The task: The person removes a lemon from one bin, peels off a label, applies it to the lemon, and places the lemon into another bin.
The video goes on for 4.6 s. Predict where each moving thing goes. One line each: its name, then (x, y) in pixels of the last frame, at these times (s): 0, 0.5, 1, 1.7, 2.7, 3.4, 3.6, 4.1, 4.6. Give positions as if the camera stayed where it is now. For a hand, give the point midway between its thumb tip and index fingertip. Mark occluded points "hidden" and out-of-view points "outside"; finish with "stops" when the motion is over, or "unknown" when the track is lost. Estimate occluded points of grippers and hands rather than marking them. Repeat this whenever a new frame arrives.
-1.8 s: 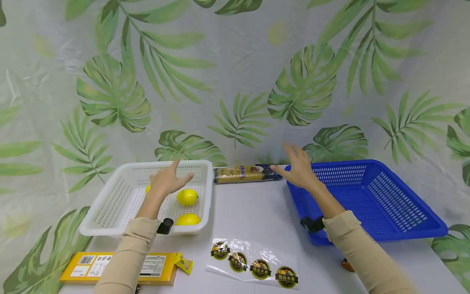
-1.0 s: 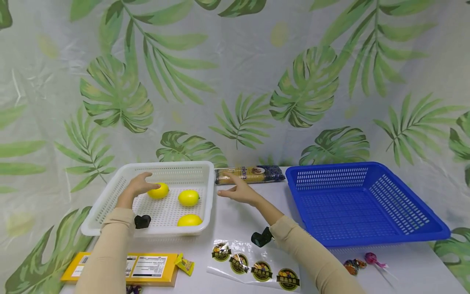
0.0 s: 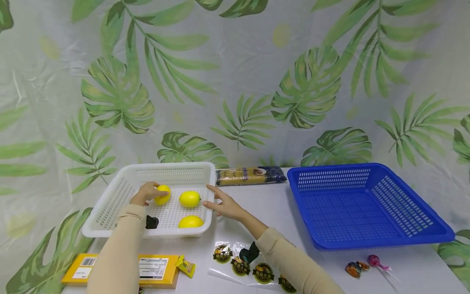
yellow lemon: (162, 194) (163, 193) (172, 184) (207, 186) (250, 218) (253, 213) stops
left hand: (166, 189) (171, 190) (181, 179) (215, 184) (254, 217) (257, 213) stops
right hand: (210, 193) (209, 192) (210, 192) (248, 200) (268, 240) (268, 250) stops

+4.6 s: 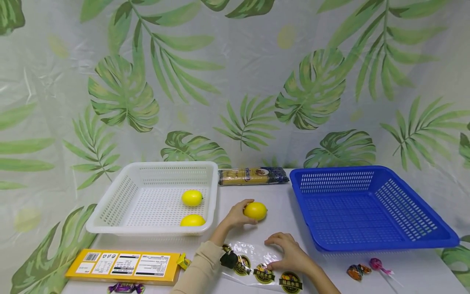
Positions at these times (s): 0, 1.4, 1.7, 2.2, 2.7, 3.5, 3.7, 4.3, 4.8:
round black and gold label: (227, 249) (227, 249) (227, 249) (227, 249) (226, 253) (224, 256) (223, 258) (230, 245) (246, 227)
left hand: (258, 210) (236, 249) (235, 251) (234, 253) (232, 251) (228, 250) (226, 250) (231, 238) (245, 222)
right hand: (268, 254) (265, 254) (265, 254) (266, 254) (266, 255) (266, 254) (266, 254) (265, 253) (268, 215)

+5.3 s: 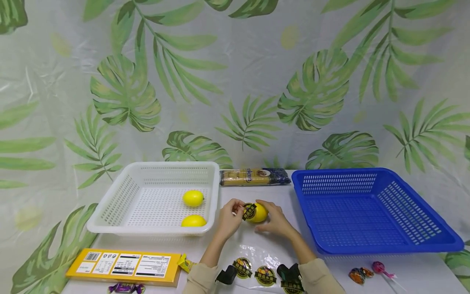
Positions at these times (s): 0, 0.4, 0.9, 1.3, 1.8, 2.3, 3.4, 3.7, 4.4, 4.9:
yellow lemon: (257, 212) (258, 211) (258, 201) stops
round black and gold label: (249, 211) (252, 207) (256, 197) (256, 199) stops
left hand: (247, 207) (250, 201) (253, 191) (254, 192) (254, 192) (254, 190) (250, 196) stops
right hand: (258, 213) (258, 210) (260, 201) (258, 201) (257, 201) (257, 200) (256, 190) (256, 190) (259, 190) (262, 191)

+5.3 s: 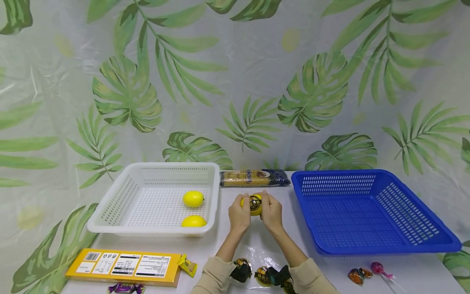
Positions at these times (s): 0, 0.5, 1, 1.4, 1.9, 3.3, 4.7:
yellow lemon: (253, 204) (249, 204) (253, 205) (270, 200) (306, 181) (312, 194) (312, 197)
round black and gold label: (254, 203) (248, 202) (253, 203) (272, 198) (309, 178) (314, 192) (314, 194)
left hand: (252, 198) (242, 199) (244, 200) (258, 197) (291, 205) (312, 219) (289, 212)
right hand: (262, 193) (258, 193) (255, 203) (271, 200) (304, 182) (313, 197) (320, 193)

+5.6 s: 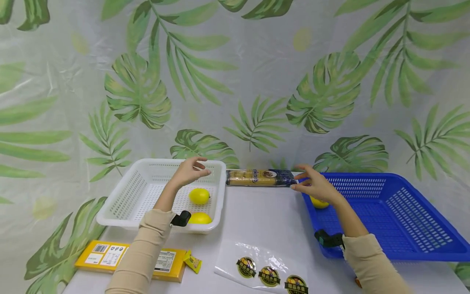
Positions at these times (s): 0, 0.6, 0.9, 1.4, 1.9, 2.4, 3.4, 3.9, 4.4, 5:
yellow lemon: (199, 196) (199, 196) (199, 196) (199, 196) (200, 197) (199, 198) (209, 180) (237, 192) (258, 215) (263, 227)
left hand: (212, 166) (205, 173) (206, 180) (210, 188) (210, 193) (207, 196) (216, 179) (243, 192) (263, 213) (267, 226)
right hand: (296, 175) (257, 179) (244, 186) (228, 197) (223, 200) (222, 201) (232, 203) (255, 219) (270, 237) (269, 254)

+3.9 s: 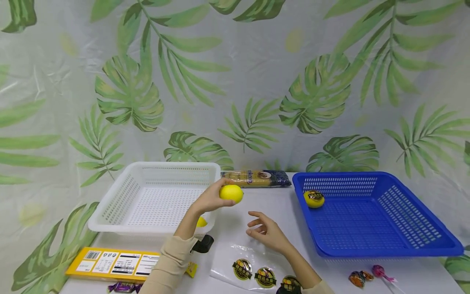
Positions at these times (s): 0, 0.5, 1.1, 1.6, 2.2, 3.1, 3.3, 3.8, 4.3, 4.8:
yellow lemon: (231, 194) (253, 216) (258, 228) (260, 225) stops
left hand: (238, 193) (258, 214) (262, 227) (265, 222) (258, 218) (249, 247) (246, 252) (245, 251) (251, 244) (256, 251)
right hand: (250, 220) (265, 238) (265, 255) unknown

